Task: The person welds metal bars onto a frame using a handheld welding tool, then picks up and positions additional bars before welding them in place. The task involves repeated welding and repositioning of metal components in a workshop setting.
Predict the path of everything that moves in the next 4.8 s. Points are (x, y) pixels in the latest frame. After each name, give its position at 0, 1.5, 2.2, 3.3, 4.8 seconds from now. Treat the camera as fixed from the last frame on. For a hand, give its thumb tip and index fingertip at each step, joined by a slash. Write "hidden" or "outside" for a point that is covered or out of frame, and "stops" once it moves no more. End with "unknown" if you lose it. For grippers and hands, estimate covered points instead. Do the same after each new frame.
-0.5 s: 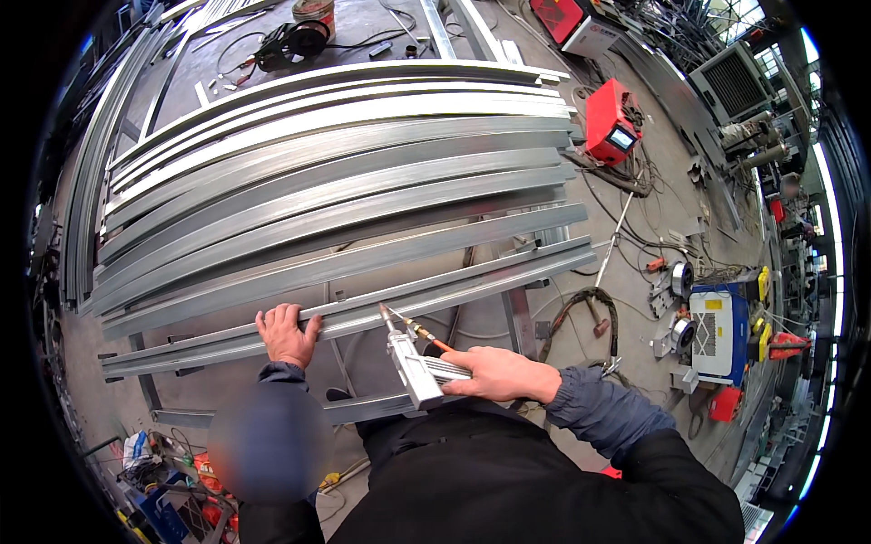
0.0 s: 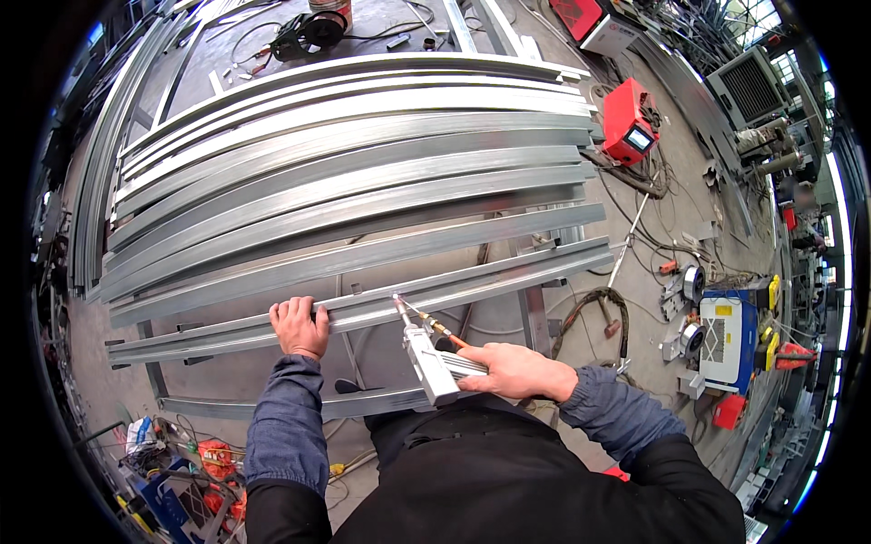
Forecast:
handheld laser welding gun: (440, 364) (448, 362) (451, 359) (445, 364) (461, 251)
right hand: (463, 385)/(459, 360) (468, 381)/(462, 355) (473, 378)/(466, 353) (461, 388)/(459, 362) (480, 243)/(484, 273)

